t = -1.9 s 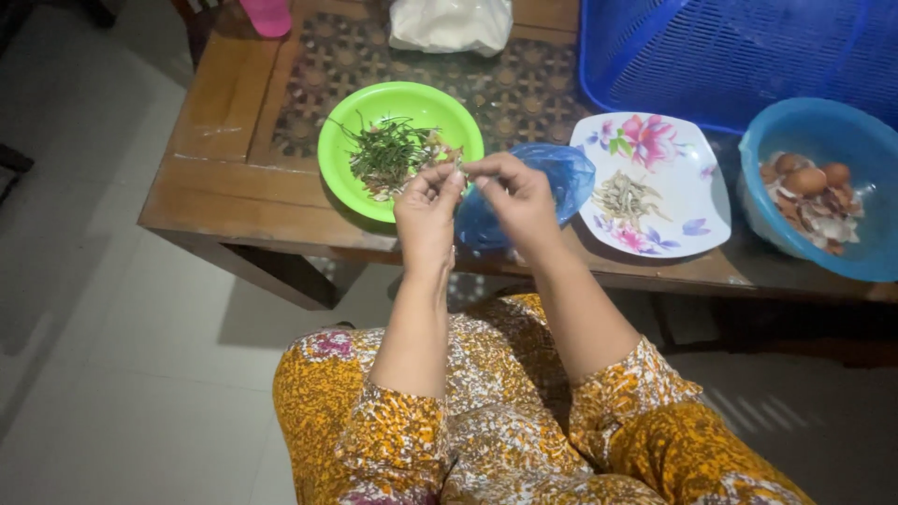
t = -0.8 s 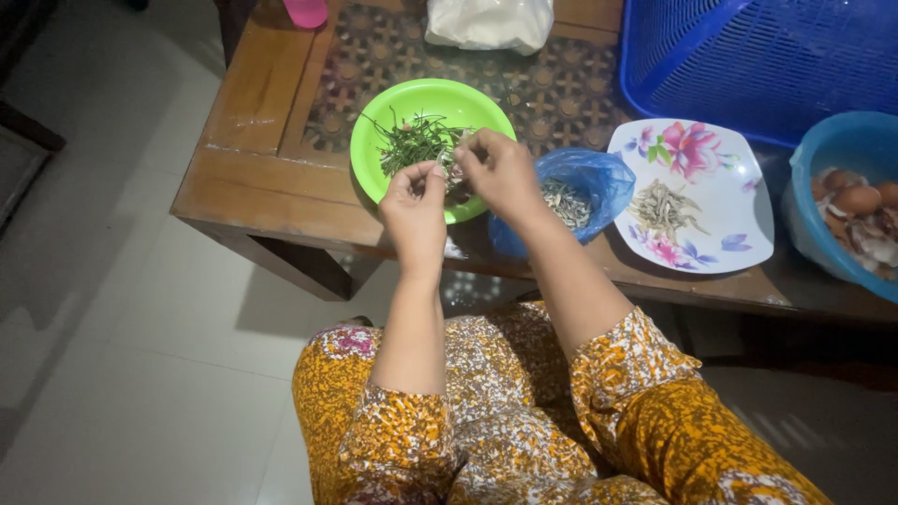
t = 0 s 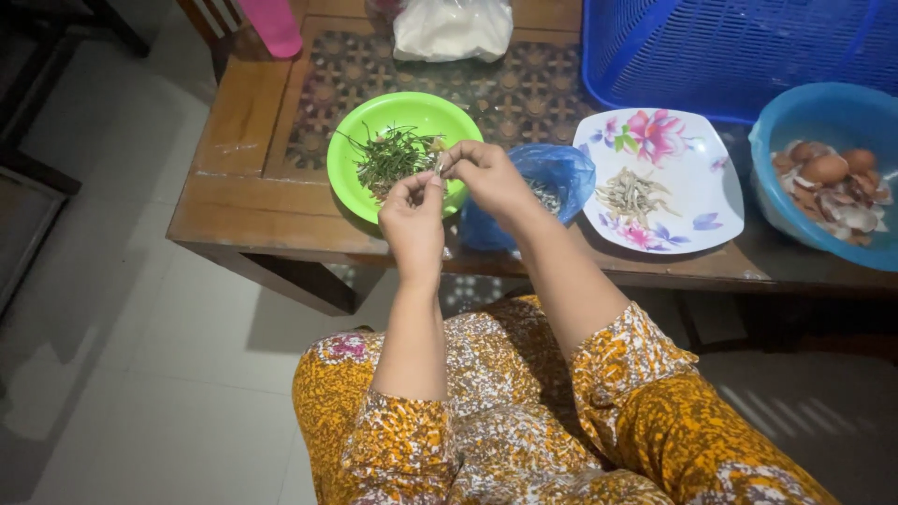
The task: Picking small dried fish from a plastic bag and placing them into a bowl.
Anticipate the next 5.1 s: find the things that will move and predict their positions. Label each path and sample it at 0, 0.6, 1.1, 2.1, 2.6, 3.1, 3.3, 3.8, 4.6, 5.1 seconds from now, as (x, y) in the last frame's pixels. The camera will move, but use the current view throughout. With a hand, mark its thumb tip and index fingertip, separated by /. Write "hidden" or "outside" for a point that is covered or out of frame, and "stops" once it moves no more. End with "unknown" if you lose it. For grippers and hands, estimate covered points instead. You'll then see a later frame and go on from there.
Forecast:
small dried fish: (442, 167) (436, 171) (429, 175) (424, 178) (451, 171) hidden hidden hidden hidden hidden
left hand: (435, 178)/(434, 175) (425, 182)/(423, 179) (421, 183)/(419, 181) (415, 185)/(411, 181) (444, 182)/(443, 175) (587, 181)/(592, 169) (580, 180)/(585, 168) (489, 183)/(494, 172) (484, 187)/(483, 176) (466, 187)/(470, 188)
right hand: (450, 168)/(443, 171) (438, 176)/(433, 178) (432, 178)/(430, 181) (432, 182)/(435, 184) (453, 172)/(454, 167) (659, 170)/(658, 168) (670, 186)/(674, 171) (535, 208)/(521, 186) (501, 193)/(506, 194) (488, 194)/(485, 184)

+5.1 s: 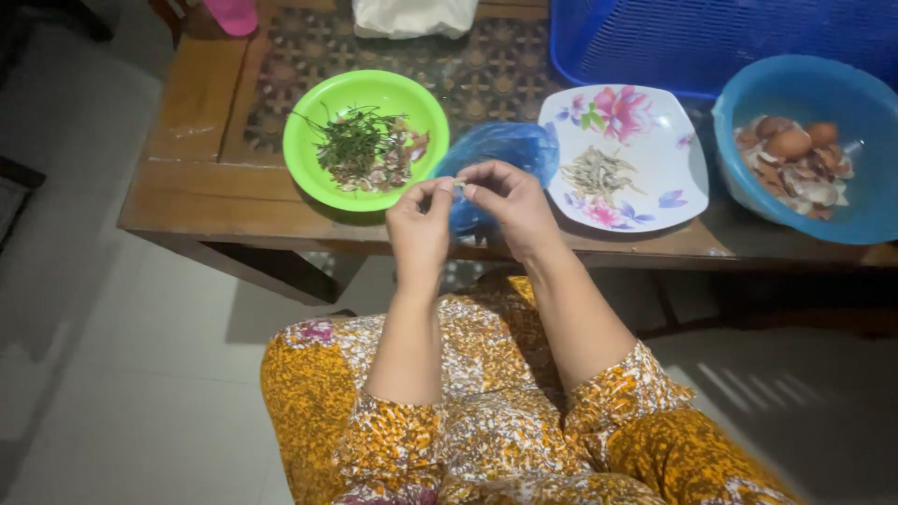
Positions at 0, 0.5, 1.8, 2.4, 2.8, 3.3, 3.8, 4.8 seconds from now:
small dried fish: (459, 185) (429, 180) (607, 176) hidden hidden hidden hidden hidden
small dried fish: hidden hidden hidden hidden hidden (496, 177) (473, 185) (644, 157)
left hand: (446, 182)/(450, 182) (424, 188)/(429, 189) (601, 191)/(601, 175) (491, 184)/(490, 166) (480, 189)/(481, 174) (488, 189)/(489, 177) (458, 187)/(459, 181) (602, 183)/(603, 166)
right hand: (469, 189)/(465, 178) (438, 179)/(435, 175) (621, 165)/(614, 164) (547, 176)/(548, 170) (524, 183)/(529, 180) (510, 173)/(505, 177) (492, 175)/(482, 179) (656, 153)/(647, 153)

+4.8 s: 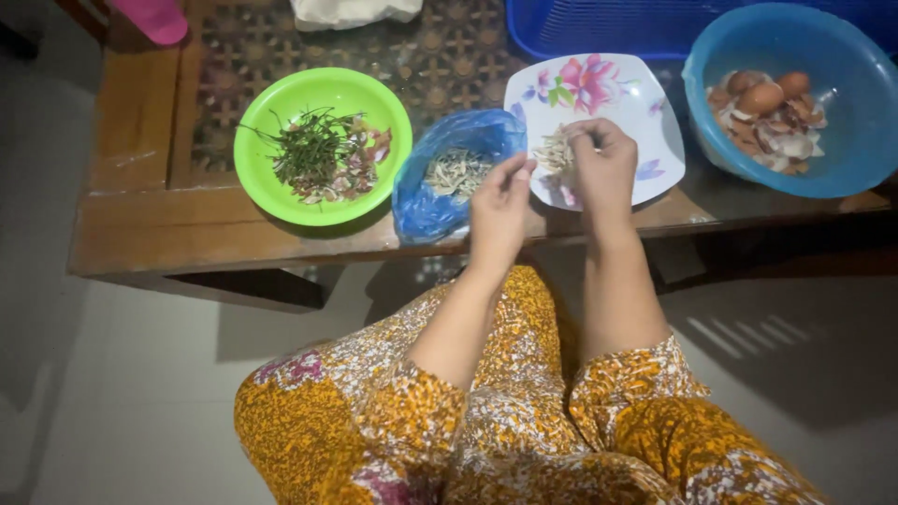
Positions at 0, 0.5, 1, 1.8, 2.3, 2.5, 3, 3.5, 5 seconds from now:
small dried fish: hidden hidden hidden (375, 168) (328, 177) (326, 179) (316, 185) (306, 184) (420, 169)
left hand: (524, 172)/(525, 154) (484, 172)/(485, 152) (410, 186)/(411, 168) (368, 175)/(367, 163) (322, 189)/(318, 182) (318, 193)/(313, 188) (312, 196)/(310, 185) (298, 193)/(296, 186) (413, 177)/(412, 164)
right hand: (574, 136)/(566, 135) (521, 148)/(521, 138) (469, 171)/(468, 164) (383, 172)/(384, 165) (334, 174)/(336, 179) (334, 177)/(335, 182) (323, 186)/(319, 192) (320, 184)/(313, 184) (422, 162)/(422, 152)

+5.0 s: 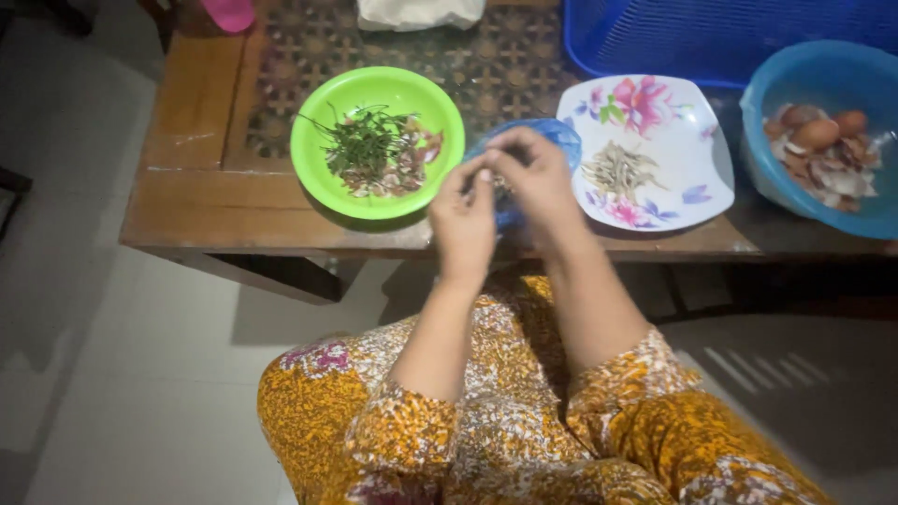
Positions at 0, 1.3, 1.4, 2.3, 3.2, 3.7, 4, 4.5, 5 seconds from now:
small dried fish: hidden hidden hidden hidden (458, 175) (402, 161) (391, 164) (427, 155) hidden
left hand: (482, 169)/(482, 158) (475, 186)/(471, 168) (478, 180)/(474, 174) (467, 184)/(468, 179) (453, 185)/(451, 174) (396, 174)/(397, 164) (386, 171)/(381, 160) (424, 160)/(423, 147) (593, 187)/(596, 159)
right hand: (490, 156)/(491, 148) (505, 176)/(509, 174) (503, 181)/(508, 175) (500, 200)/(497, 187) (461, 179)/(462, 180) (405, 170)/(404, 167) (401, 161)/(398, 162) (431, 156)/(432, 155) (638, 146)/(641, 141)

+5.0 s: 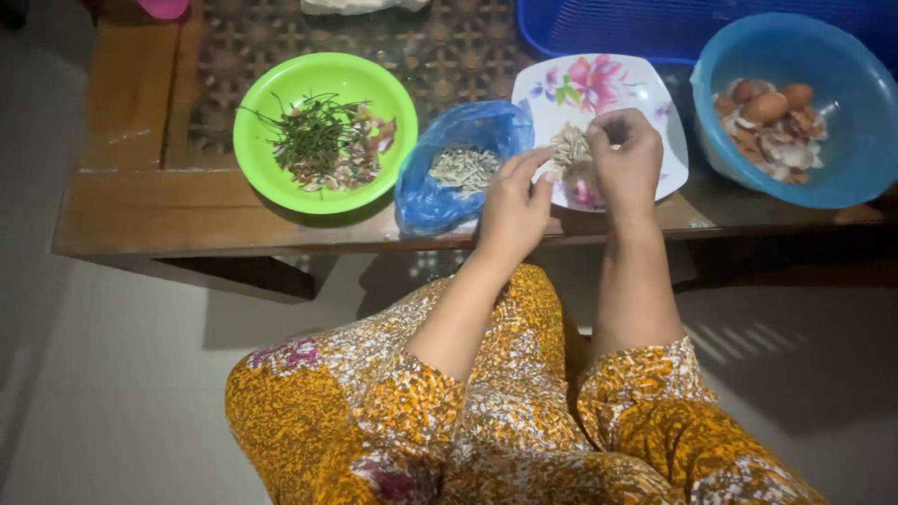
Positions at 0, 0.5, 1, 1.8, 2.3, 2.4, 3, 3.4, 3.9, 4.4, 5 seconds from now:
small dried fish: hidden hidden hidden (425, 176) (446, 165) (447, 164) (447, 170) (481, 161) (597, 145) hidden hidden
left hand: (550, 175)/(551, 146) (458, 216)/(453, 201) (443, 198)/(446, 179) (408, 171)/(424, 172) (438, 179)/(440, 169) (437, 180)/(440, 169) (431, 179)/(439, 161) (459, 168)/(473, 151) (561, 172)/(563, 150) (437, 171)/(436, 154) (422, 179)/(423, 160)
right hand: (594, 128)/(597, 124) (475, 172)/(467, 161) (474, 174)/(471, 165) (439, 172)/(432, 161) (465, 165)/(457, 156) (467, 163)/(460, 151) (461, 172)/(465, 163) (495, 165)/(498, 157) (604, 146)/(605, 137) (468, 197)/(467, 177) (468, 174)/(469, 171)

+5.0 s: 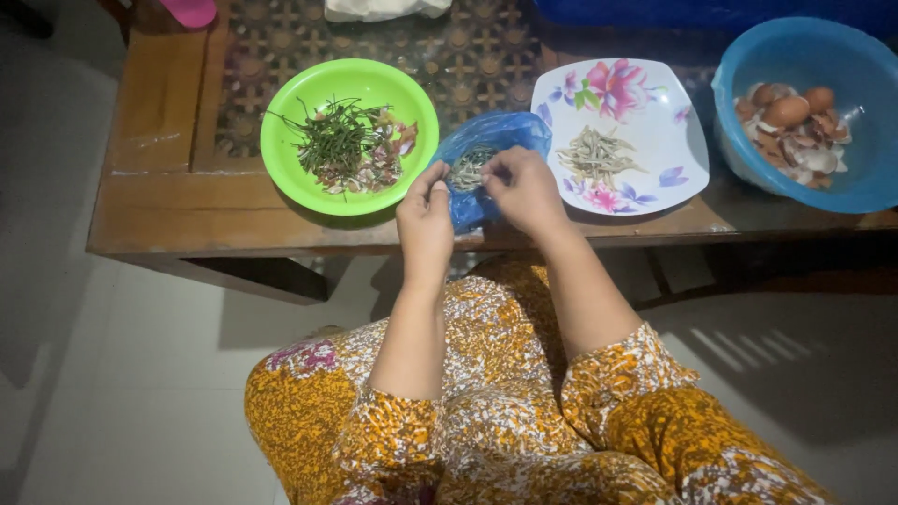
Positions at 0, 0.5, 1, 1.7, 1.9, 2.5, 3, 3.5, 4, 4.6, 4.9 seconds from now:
small dried fish: hidden (470, 178) (477, 178) (549, 162) (550, 161) (531, 172) (537, 167) (613, 142) hidden hidden hidden
left hand: (441, 184)/(442, 165) (463, 186)/(467, 185) (470, 186)/(471, 178) (540, 167)/(546, 163) (536, 168)/(544, 164) (514, 171)/(526, 166) (526, 176)/(526, 165) (589, 180)/(592, 153) (449, 173)/(445, 149) (449, 179)/(447, 158) (465, 173)/(473, 162)
right hand: (487, 179)/(487, 176) (485, 176)/(482, 164) (485, 173)/(482, 172) (562, 155)/(557, 154) (562, 155)/(555, 154) (550, 159)/(545, 155) (550, 159)/(544, 153) (628, 136)/(628, 133) (486, 182)/(488, 174) (483, 177)/(489, 173) (477, 179)/(470, 176)

